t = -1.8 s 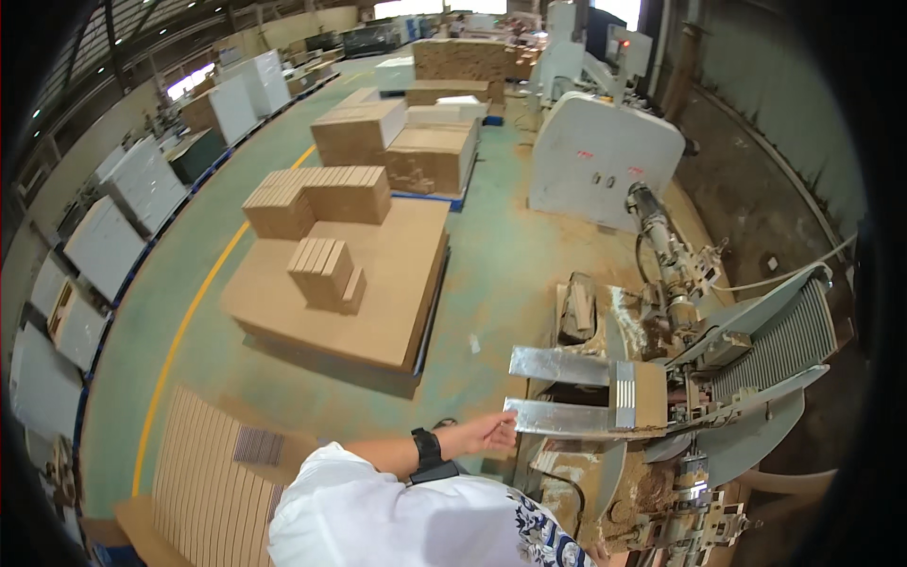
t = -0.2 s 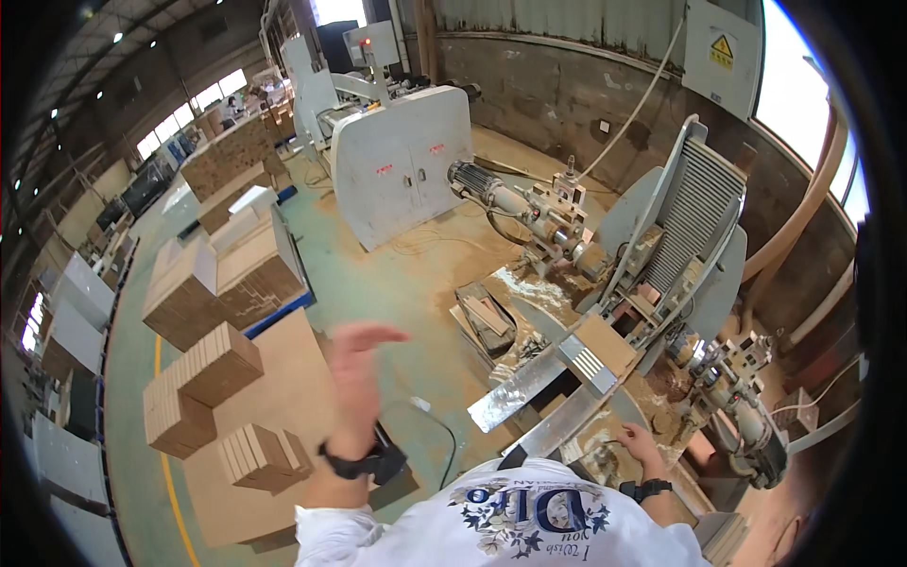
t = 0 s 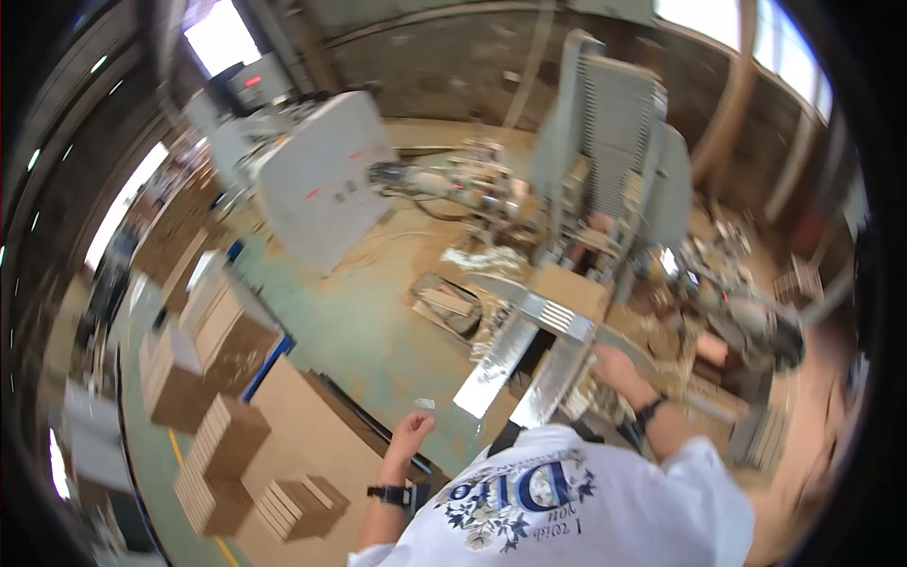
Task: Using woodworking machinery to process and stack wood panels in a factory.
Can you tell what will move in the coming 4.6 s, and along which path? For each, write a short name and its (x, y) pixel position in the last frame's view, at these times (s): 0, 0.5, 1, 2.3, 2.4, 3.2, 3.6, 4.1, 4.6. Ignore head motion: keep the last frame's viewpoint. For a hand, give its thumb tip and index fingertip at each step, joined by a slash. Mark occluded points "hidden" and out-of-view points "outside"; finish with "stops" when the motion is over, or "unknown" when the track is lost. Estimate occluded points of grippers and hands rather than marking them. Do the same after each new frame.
ribbed metal block: (556, 316) (554, 315) (561, 319) (545, 349) (543, 350) (612, 323) (564, 296) (576, 286) (576, 286)
bundle of short drilled wood panels: (571, 291) (571, 291) (576, 294) (576, 301) (575, 299) (570, 302) (544, 344) stops
left hand: (431, 418)/(430, 414) (505, 345)/(504, 339) (551, 309)/(583, 288) (559, 317)/(582, 272) (560, 319)/(580, 274) (564, 333)/(586, 290) (541, 378)/(569, 336) (546, 380)/(550, 342) (543, 376)/(546, 339)
right hand: (592, 368)/(593, 352) (552, 336)/(556, 315) (546, 339)/(550, 317) (537, 371)/(542, 346) (538, 368)/(543, 346) (614, 353)/(611, 320) (568, 310)/(570, 284) (548, 333)/(551, 322) (546, 333)/(550, 327)

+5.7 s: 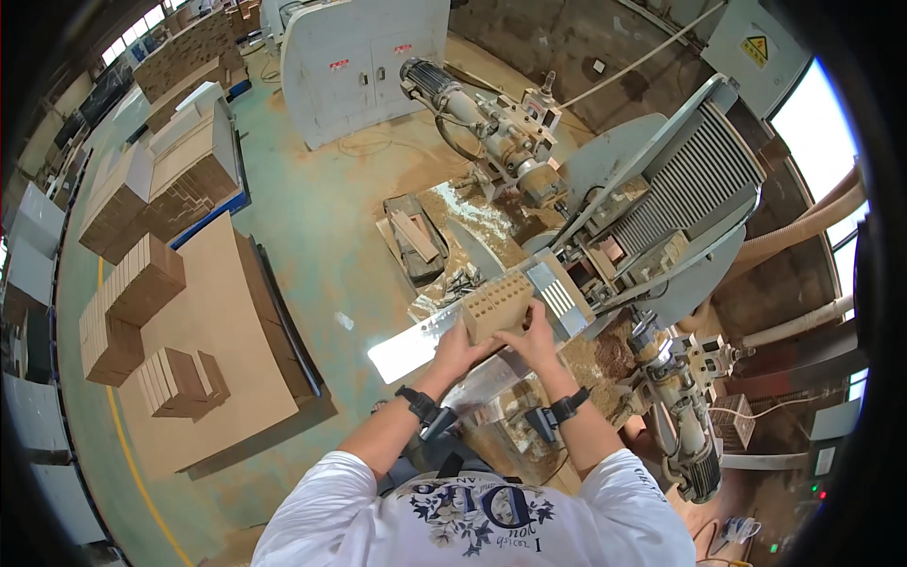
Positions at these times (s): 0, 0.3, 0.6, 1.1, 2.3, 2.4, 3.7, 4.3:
bundle of short drilled wood panels: (497, 306) (505, 310) (493, 318) (484, 351) (179, 358) (181, 360) (201, 374) (182, 360)
left hand: (490, 339)/(468, 313) (490, 341)/(476, 308) (494, 333)/(485, 317) (471, 332)/(490, 329) (230, 421)/(247, 420) (238, 433)/(255, 432) (244, 399)/(239, 404) unknown
right hand: (496, 337)/(519, 303) (496, 336)/(525, 304) (500, 330)/(523, 293) (480, 338)/(496, 321) (212, 358)/(220, 364) (213, 359)/(221, 364) (197, 366)/(210, 377) (179, 367)/(193, 378)

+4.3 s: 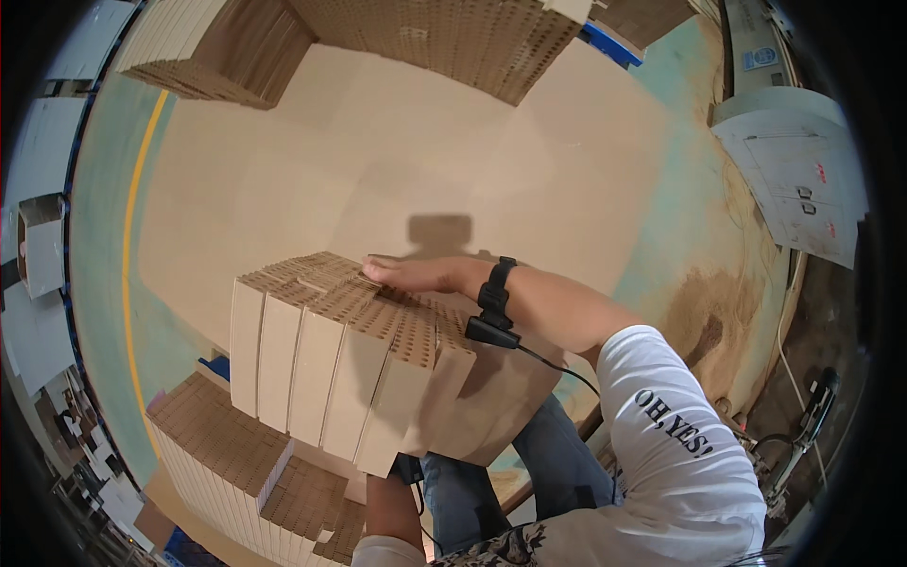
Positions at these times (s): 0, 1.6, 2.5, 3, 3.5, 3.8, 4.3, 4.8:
right hand: (366, 270)/(364, 278) (318, 257)/(319, 274) (422, 280)/(408, 297) (376, 289)/(374, 289) (482, 332)/(459, 320) (450, 355)/(416, 354) (435, 340)/(401, 335) (447, 311)/(411, 308)

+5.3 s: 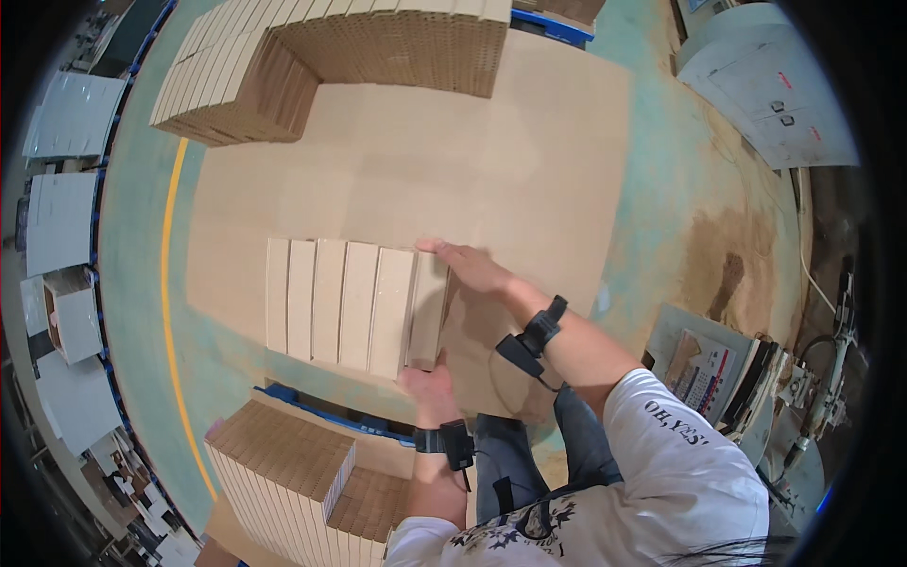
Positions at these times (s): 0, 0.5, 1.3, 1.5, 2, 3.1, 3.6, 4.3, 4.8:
left hand: (436, 352)/(412, 344) (397, 386)/(413, 381) (553, 366)/(542, 369) (576, 361)/(563, 366) (768, 401)/(764, 405) unknown
right hand: (438, 247)/(424, 251) (595, 331)/(586, 325) (701, 473)/(717, 470) (712, 478)/(708, 488) (738, 534)/(741, 516) unknown

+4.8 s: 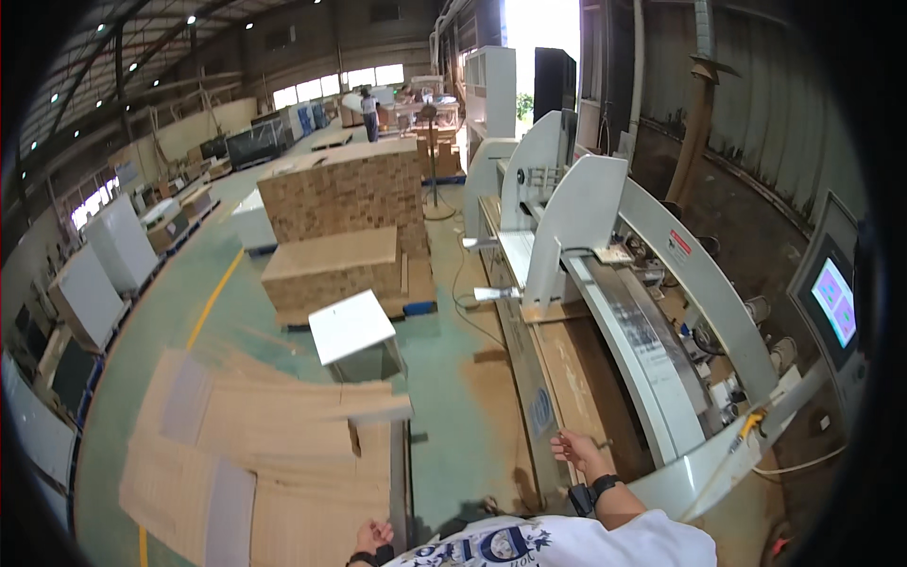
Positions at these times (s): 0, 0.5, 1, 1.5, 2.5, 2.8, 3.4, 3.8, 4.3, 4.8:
bundle of long wood boards: (351, 412) (351, 412) (351, 412) (351, 412) (351, 412) (358, 424) (369, 410) (407, 344) (495, 175) (498, 123)
left hand: (371, 518)/(375, 524) (396, 423)/(405, 424) (441, 313)/(448, 312) (454, 256)/(460, 259) (435, 381)/(436, 391) (415, 415)/(427, 430) (414, 390)/(423, 409) (468, 309)/(479, 332) (506, 190)/(521, 178) (525, 143)/(540, 138)
right hand: (559, 430)/(553, 432) (530, 357)/(526, 363) (541, 313)/(539, 321) (535, 323)/(531, 332) (367, 372)/(367, 371) (370, 400)/(380, 398) (351, 413)/(372, 424) (391, 375)/(408, 384) (529, 264)/(547, 273) (549, 174)/(558, 181)

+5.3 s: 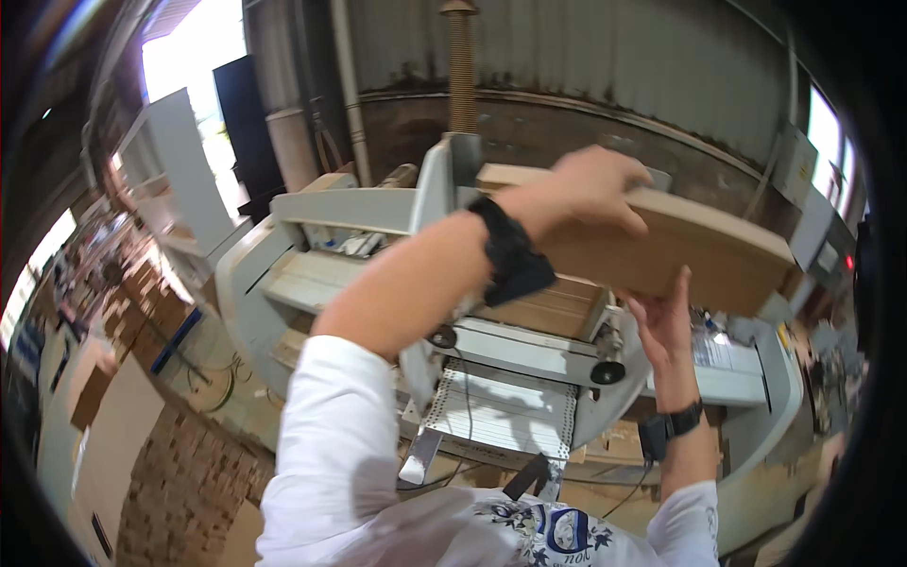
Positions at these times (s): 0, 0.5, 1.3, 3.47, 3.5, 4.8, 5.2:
bundle of long wood boards: (638, 241) (623, 153) (574, 204) hidden hidden hidden hidden
bundle of white-edged drilled panels: (499, 422) (499, 422) (499, 422) (499, 422) (499, 422) (503, 486) (482, 480)
left hand: (634, 225)/(640, 180) (572, 144)/(580, 122) (548, 213)/(548, 192) (432, 394)/(432, 388) (431, 393)/(430, 389) (440, 460)/(432, 432) (428, 434)/(431, 426)
right hand: (687, 266)/(647, 257) (628, 178)/(593, 182) (559, 238)/(543, 245) (545, 490)/(563, 475) (544, 490)/(562, 475) (577, 464)/(568, 455) (567, 465)/(573, 454)

